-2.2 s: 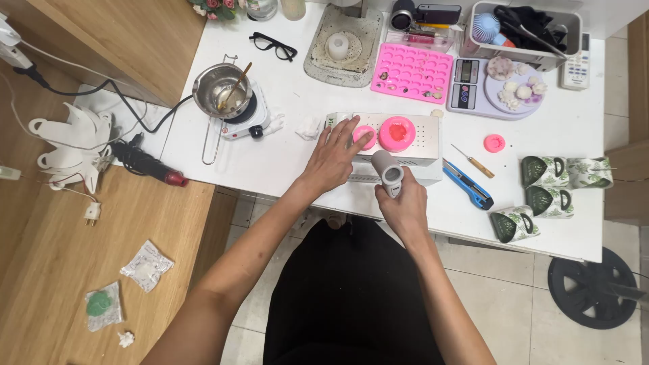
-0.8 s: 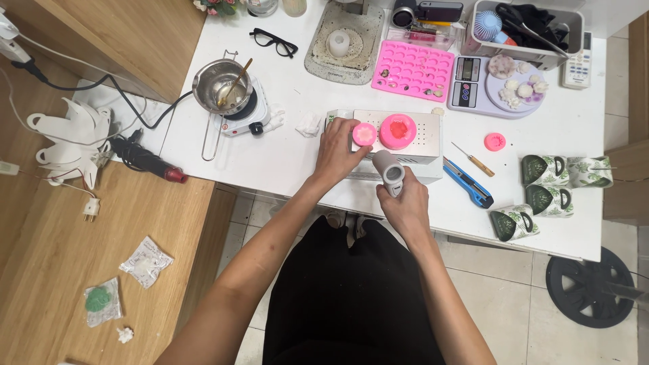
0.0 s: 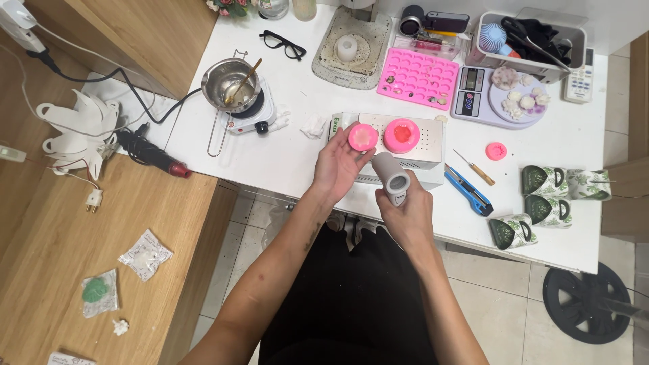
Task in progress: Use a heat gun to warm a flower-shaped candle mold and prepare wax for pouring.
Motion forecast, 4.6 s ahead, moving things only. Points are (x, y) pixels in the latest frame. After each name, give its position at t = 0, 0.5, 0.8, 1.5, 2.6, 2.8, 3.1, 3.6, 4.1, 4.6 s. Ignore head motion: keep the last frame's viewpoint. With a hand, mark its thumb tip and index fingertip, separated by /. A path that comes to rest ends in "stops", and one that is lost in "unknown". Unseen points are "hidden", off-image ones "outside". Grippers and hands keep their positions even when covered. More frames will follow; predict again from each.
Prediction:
small round pink flower mold with white wax: (362, 137) (369, 139) (371, 143) (369, 144) (363, 147) (364, 147) (361, 148) (364, 147) (360, 149) (360, 152)
left hand: (339, 128)/(359, 124) (355, 131)/(364, 123) (359, 134)/(368, 127) (356, 134)/(366, 129) (352, 133)/(364, 130) (358, 134)/(364, 136) stops

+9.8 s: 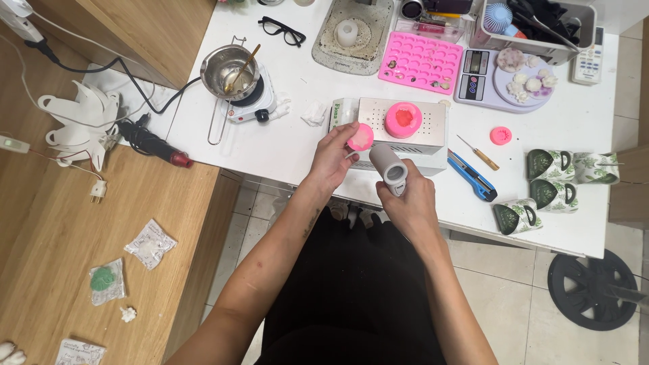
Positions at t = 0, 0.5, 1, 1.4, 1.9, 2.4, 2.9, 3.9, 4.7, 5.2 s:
small round pink flower mold with white wax: (360, 137) (355, 143) (357, 138) (364, 135) (367, 132) (366, 132) (369, 135) (364, 118) (367, 112) (367, 112)
light grey handheld heat gun: (390, 168) (390, 169) (390, 169) (390, 169) (392, 170) (392, 171) (392, 170) (392, 171) (388, 175) (440, 178)
left hand: (354, 126)/(356, 127) (349, 118)/(362, 127) (344, 120)/(364, 121) (352, 125)/(364, 117) (364, 139)/(364, 114) (372, 143)/(366, 113) (363, 153)/(366, 113) (371, 131)/(357, 108) (360, 174)/(353, 158) (346, 177)/(347, 171)
right hand: (381, 183)/(390, 170) (381, 184)/(390, 170) (380, 185)/(391, 170) (381, 184)/(391, 170) (383, 185)/(393, 170) (383, 186)/(393, 172) (383, 186)/(393, 172) (384, 186)/(395, 167) (380, 189)/(390, 172) (427, 193)/(441, 176)

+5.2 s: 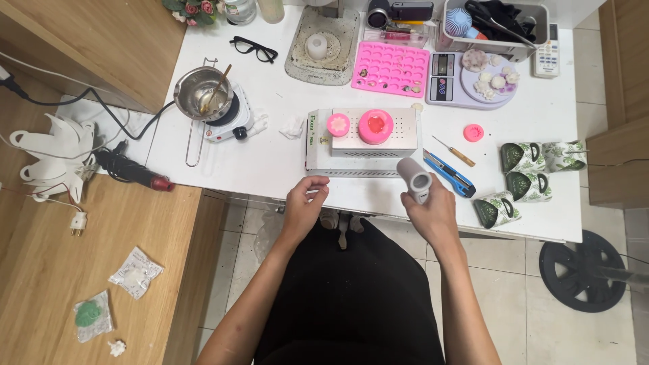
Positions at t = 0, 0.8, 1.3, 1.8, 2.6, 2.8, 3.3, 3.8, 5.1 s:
light grey handheld heat gun: (416, 179) (373, 185) (337, 193) (341, 185) (338, 190) (340, 192) (341, 193) (343, 193) (320, 183)
awl with wooden handle: (455, 152) (455, 152) (451, 149) (460, 132) (415, 128) (415, 127) (407, 120) (403, 119) (368, 109)
left hand: (326, 187)/(327, 181) (380, 195)/(384, 183) (331, 189)/(349, 181) (340, 182)/(355, 189) (335, 187)/(349, 193) (337, 188)/(351, 196) (341, 190)/(352, 200) (343, 189)/(354, 198) (318, 180)/(334, 185)
right hand: (405, 195)/(416, 177) (369, 212)/(373, 194) (458, 155)/(461, 142) (464, 138)/(465, 133) (423, 132)/(416, 128) (424, 131)/(417, 126) (415, 123)/(407, 121) (415, 123)/(406, 119) (371, 119)/(376, 121)

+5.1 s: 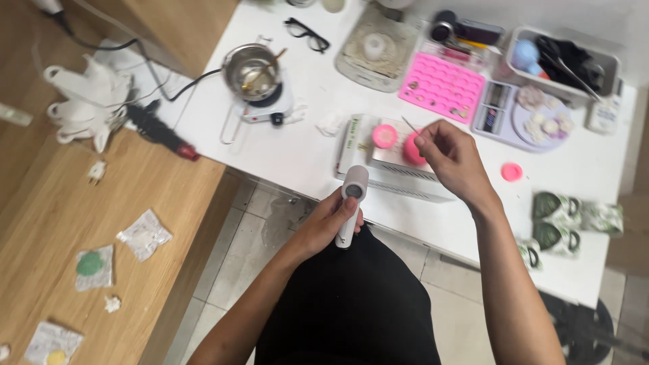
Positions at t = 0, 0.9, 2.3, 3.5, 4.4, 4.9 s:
light grey handheld heat gun: (352, 199) (356, 175) (359, 167) (358, 169) (382, 193) (393, 190)
awl with wooden handle: (417, 132) (170, 23) (181, 25) (203, 16) (499, 174) (514, 193)
blue utility knife: (472, 207) (472, 207) (472, 207) hidden (510, 157) (519, 190)
gold stirring spoon: (262, 71) (232, 70) (252, 72) (270, 67) stops
left hand: (353, 198)/(363, 202) (349, 185)/(356, 184) (354, 176)/(359, 184) (353, 177)/(364, 175) (391, 197)/(390, 197) (404, 201)/(397, 187)
right hand: (417, 142)/(421, 146) (270, 58)/(255, 60) (271, 70)/(270, 60) (302, 47)/(299, 27) (467, 176)/(479, 161) (412, 269)/(417, 278)

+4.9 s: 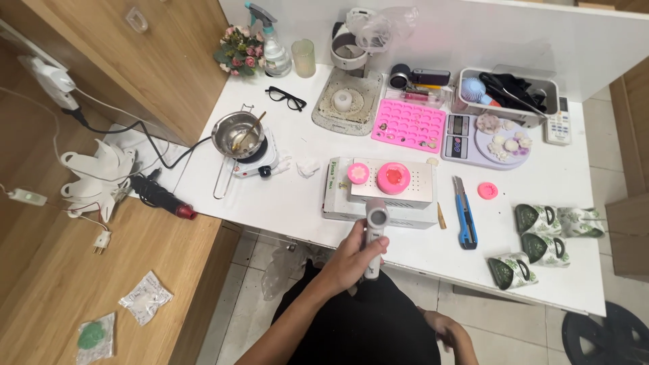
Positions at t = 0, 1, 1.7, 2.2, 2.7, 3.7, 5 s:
small round pink flower mold with white wax: (358, 173) (384, 174) (356, 205) (354, 189) (350, 194) (347, 198) (341, 197)
light grey handheld heat gun: (376, 229) (395, 226) (383, 225) (374, 212) (369, 228) (374, 220) (368, 224)
left hand: (385, 239)/(381, 227) (389, 188)/(383, 158) (342, 194)/(351, 192) (337, 182)/(353, 168) (331, 183)/(351, 172) (337, 187)/(353, 180) (333, 182)/(345, 180)
right hand: (415, 319)/(421, 329) (379, 233)/(389, 224) (371, 244)/(374, 234) (374, 232)/(377, 210) (371, 249)/(367, 220) (372, 239)/(373, 216) (370, 243)/(369, 221)

